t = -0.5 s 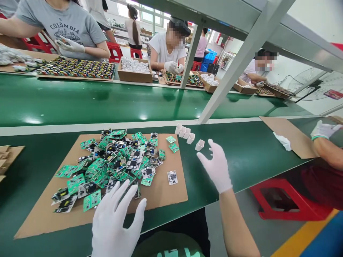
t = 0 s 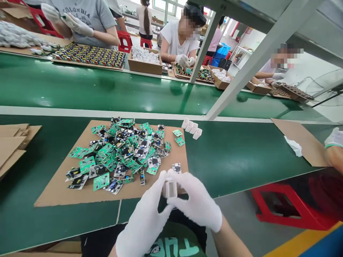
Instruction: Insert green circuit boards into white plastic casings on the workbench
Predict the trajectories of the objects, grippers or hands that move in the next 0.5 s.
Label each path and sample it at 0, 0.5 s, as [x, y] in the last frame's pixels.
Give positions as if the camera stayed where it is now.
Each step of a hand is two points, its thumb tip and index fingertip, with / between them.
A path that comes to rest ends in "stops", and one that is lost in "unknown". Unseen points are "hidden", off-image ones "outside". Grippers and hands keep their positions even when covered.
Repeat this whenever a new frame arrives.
white plastic casing: [171, 189] [157, 190]
left hand: [165, 197]/[166, 174] [156, 193]/[158, 178]
right hand: [172, 194]/[169, 172] [175, 173]/[179, 169]

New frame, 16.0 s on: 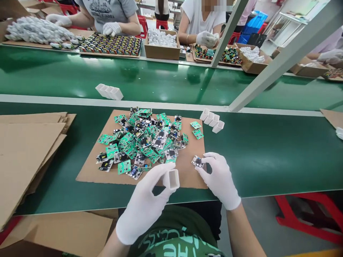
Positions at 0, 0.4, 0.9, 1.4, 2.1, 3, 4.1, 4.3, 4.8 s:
white plastic casing: [172, 179] [176, 177] [175, 183] [176, 185] [175, 186] [177, 190] [186, 196] stops
green circuit board with black components: [198, 161] [204, 167] [182, 186] [181, 188] [174, 189] [175, 194] hidden hidden hidden
left hand: [170, 182]/[172, 166] [172, 181]/[177, 164] [173, 183]/[181, 169] [174, 185]/[183, 172] [174, 187]/[181, 175] [177, 190]/[184, 175] [182, 192]/[188, 179] stops
right hand: [200, 164]/[201, 162] [208, 173]/[208, 167] [198, 195]/[190, 185] [199, 197]/[188, 188] [195, 200]/[182, 186] [180, 194]/[174, 175] [193, 191]/[178, 190] [191, 189]/[179, 186] [191, 194]/[177, 179]

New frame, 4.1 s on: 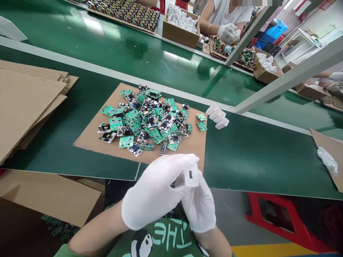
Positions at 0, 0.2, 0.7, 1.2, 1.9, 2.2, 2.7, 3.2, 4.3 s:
white plastic casing: [191, 176] [192, 174] [190, 175] [193, 177] [224, 161] [223, 162] [199, 182] [194, 181] [187, 178]
left hand: [187, 171]/[197, 160] [188, 170]/[195, 159] [184, 171]/[194, 161] [179, 169]/[195, 166] [182, 169]/[192, 162] [177, 168]/[187, 160] [202, 184]/[203, 165] [197, 184]/[197, 166] [181, 177]/[187, 165]
right hand: [197, 172]/[181, 170] [197, 170]/[184, 166] [199, 173]/[184, 159] [183, 178]/[183, 171] [235, 166]/[231, 162] [223, 164]/[224, 160] [203, 171]/[193, 174] [196, 175]/[185, 176] [192, 181]/[202, 175]

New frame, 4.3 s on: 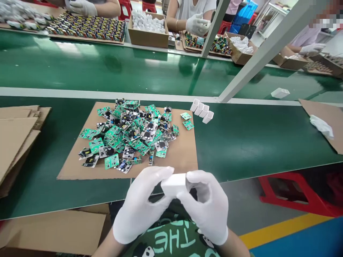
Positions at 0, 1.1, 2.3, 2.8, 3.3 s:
white plastic casing: [174, 185] [158, 185] [141, 181] [163, 188] [167, 189]
green circuit board with black components: hidden hidden [199, 180] [196, 182] [189, 179]
left hand: [170, 185]/[171, 171] [158, 183]/[163, 170] [155, 176]/[152, 167] [185, 185]/[180, 179] [179, 187]/[183, 171]
right hand: [179, 188]/[186, 178] [170, 181]/[176, 188] [201, 174]/[199, 172] [192, 178]/[184, 171] [189, 174]/[187, 171]

